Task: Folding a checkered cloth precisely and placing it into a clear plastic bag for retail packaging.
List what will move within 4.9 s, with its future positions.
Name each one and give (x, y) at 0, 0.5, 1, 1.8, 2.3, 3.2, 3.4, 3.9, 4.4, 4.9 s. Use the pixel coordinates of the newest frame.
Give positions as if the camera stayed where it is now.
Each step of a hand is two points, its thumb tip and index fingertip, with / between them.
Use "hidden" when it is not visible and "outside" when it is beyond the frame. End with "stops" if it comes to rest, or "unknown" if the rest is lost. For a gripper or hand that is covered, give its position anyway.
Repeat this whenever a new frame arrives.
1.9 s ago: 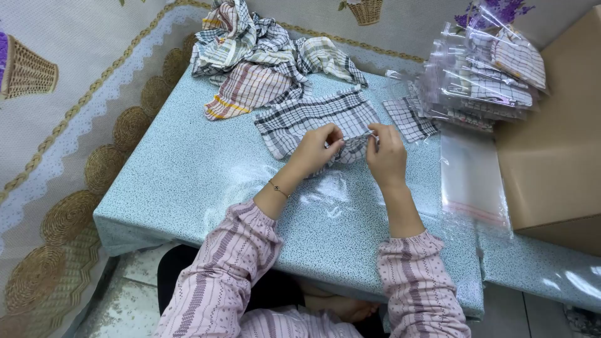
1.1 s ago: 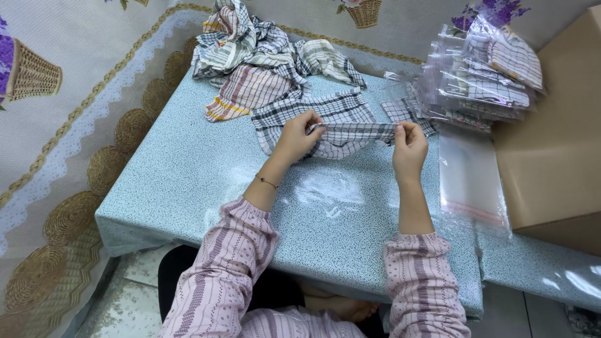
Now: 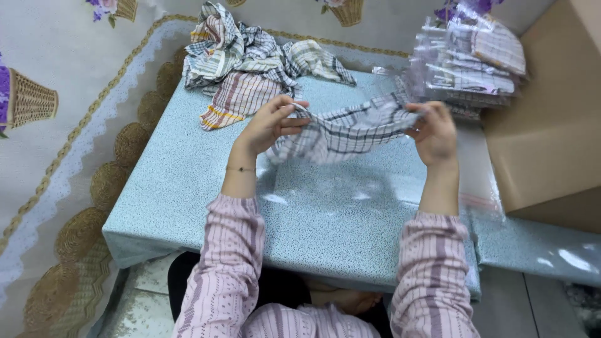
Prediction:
black and white checkered cloth: (346, 131) (382, 40) (347, 109) (345, 109) (343, 120) (340, 119) (339, 121) (340, 121) (340, 120) (340, 126)
left hand: (294, 106)/(293, 106) (286, 28)/(283, 31) (289, 124)/(297, 119) (335, 145)/(316, 126) (289, 131)/(286, 130) (314, 135)/(295, 119) (311, 134)/(293, 118) (317, 134)/(304, 109) (314, 134)/(300, 117) (316, 130)/(304, 122)
right hand: (427, 107)/(425, 108) (479, 37)/(475, 42) (389, 141)/(392, 153) (358, 138)/(376, 130) (349, 139)/(361, 123) (343, 145)/(356, 131) (359, 149)/(374, 135) (356, 142)/(374, 119) (347, 141)/(361, 127) (349, 144)/(361, 130)

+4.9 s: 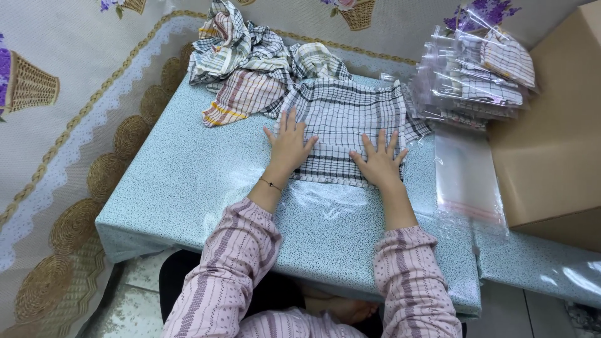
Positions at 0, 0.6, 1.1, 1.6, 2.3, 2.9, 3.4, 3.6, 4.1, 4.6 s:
black and white checkered cloth: (342, 131) (341, 168) (339, 173) (339, 159) (335, 149) (332, 145) (332, 140) (331, 139) (336, 140) (340, 144)
left hand: (317, 135)/(306, 126) (298, 127)/(301, 114) (294, 138)/(292, 131) (304, 124)/(292, 92) (315, 141)/(302, 123) (348, 198)/(349, 195) (342, 175)/(353, 164) (340, 180)/(351, 169) (294, 162)/(293, 158) (286, 177)/(286, 168)
right hand: (350, 150)/(363, 137) (416, 138)/(420, 137) (398, 138)/(400, 138) (399, 137)/(432, 110) (361, 156)/(374, 142) (368, 156)/(368, 155) (371, 178)/(367, 166) (390, 167)/(386, 161) (400, 166)/(398, 159) (416, 147)/(408, 151)

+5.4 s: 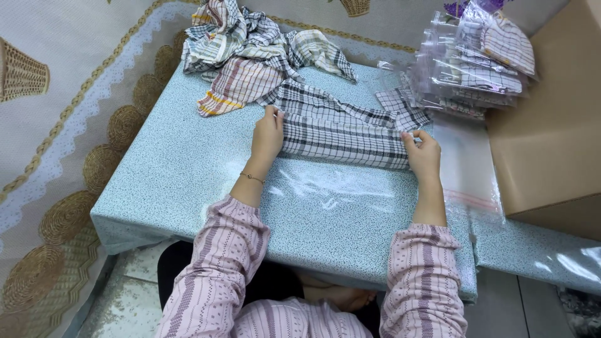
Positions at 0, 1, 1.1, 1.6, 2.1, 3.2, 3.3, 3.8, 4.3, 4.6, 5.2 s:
black and white checkered cloth: (338, 130) (334, 130) (336, 130) (332, 132) (334, 132) (331, 128) (330, 129) (331, 128) (331, 126) (330, 126) (333, 141)
left hand: (280, 114)/(280, 117) (276, 112)/(273, 117) (275, 110)/(275, 117) (272, 118)/(267, 126) (280, 107)/(271, 100) (312, 127)/(288, 107) (315, 130)/(291, 107) (301, 110)/(305, 103) (288, 88)/(293, 81) (294, 80)/(294, 76) (284, 116)/(285, 114)
right hand: (405, 135)/(404, 139) (397, 134)/(401, 143) (401, 133)/(403, 141) (393, 141)/(401, 150) (402, 132)/(408, 127) (351, 145)/(371, 129) (349, 145)/(372, 129) (374, 121)/(378, 120) (381, 128)/(381, 123) (381, 126)/(382, 126) (390, 132)/(386, 130)

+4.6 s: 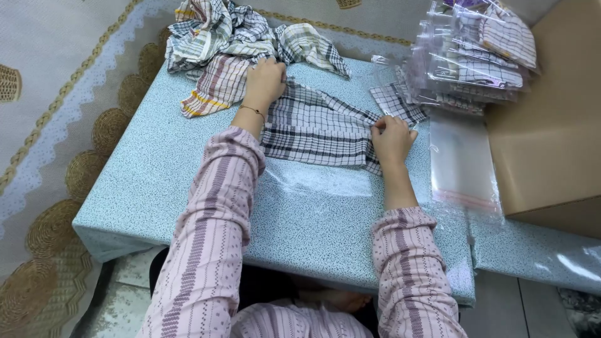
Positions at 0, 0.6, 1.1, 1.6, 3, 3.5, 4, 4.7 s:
black and white checkered cloth: (321, 129) (324, 145) (323, 145) (319, 148) (309, 145) stops
left hand: (282, 81)/(282, 77) (271, 120)/(273, 118) (268, 116)/(269, 115) (264, 117)/(262, 117) (260, 114)/(254, 121) (253, 105)/(253, 108) (267, 118)/(262, 89) (244, 121)/(238, 98)
right hand: (374, 128)/(375, 128) (383, 134)/(379, 132) (388, 132)/(385, 129) (393, 143)/(391, 141) (345, 141)/(339, 131) (318, 150)/(319, 134) stops

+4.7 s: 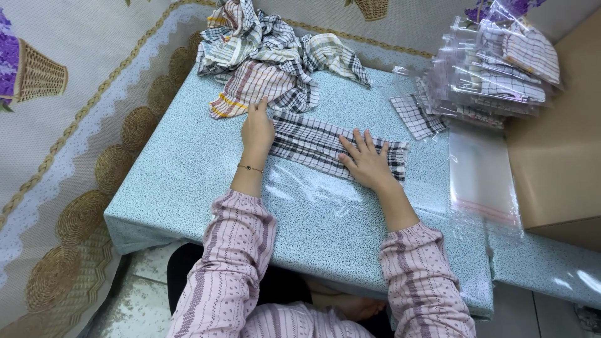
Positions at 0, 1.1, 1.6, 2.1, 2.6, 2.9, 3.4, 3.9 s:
left hand: (269, 122)/(265, 100) (313, 142)/(312, 124) (322, 150)/(322, 149) (325, 145)/(325, 145) (343, 143)/(349, 134) (331, 142)/(318, 125) (278, 130)/(260, 125) (299, 127)/(292, 108)
right hand: (336, 153)/(339, 138) (373, 142)/(375, 131) (391, 159)/(388, 156) (395, 153)/(393, 151) (350, 143)/(351, 128) (353, 143)/(367, 131) (336, 144)/(349, 128) (330, 144)/(332, 134)

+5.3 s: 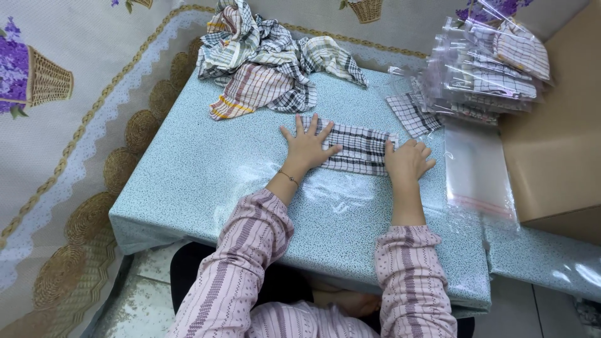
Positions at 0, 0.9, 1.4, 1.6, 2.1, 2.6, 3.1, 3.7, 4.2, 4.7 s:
black and white checkered cloth: (349, 148) (333, 147) (316, 147) (323, 148) (328, 145) (331, 148) (331, 145) (332, 146) (325, 149) (332, 146)
left hand: (344, 143)/(331, 124) (333, 134)/(333, 123) (311, 135)/(298, 122) (313, 136)/(313, 116) (314, 132)/(315, 114) (322, 131)/(319, 129) (319, 130)/(321, 120) (314, 125)/(312, 110) (308, 127)/(302, 128) (333, 148)/(332, 133)
right hand: (391, 142)/(409, 146) (351, 140)/(342, 131) (335, 148)/(330, 143) (338, 142)/(339, 139) (355, 133)/(354, 135) (357, 140)/(358, 142) (357, 137)/(357, 139) (312, 156)/(319, 138) (324, 152)/(326, 135) (334, 144)/(344, 129)

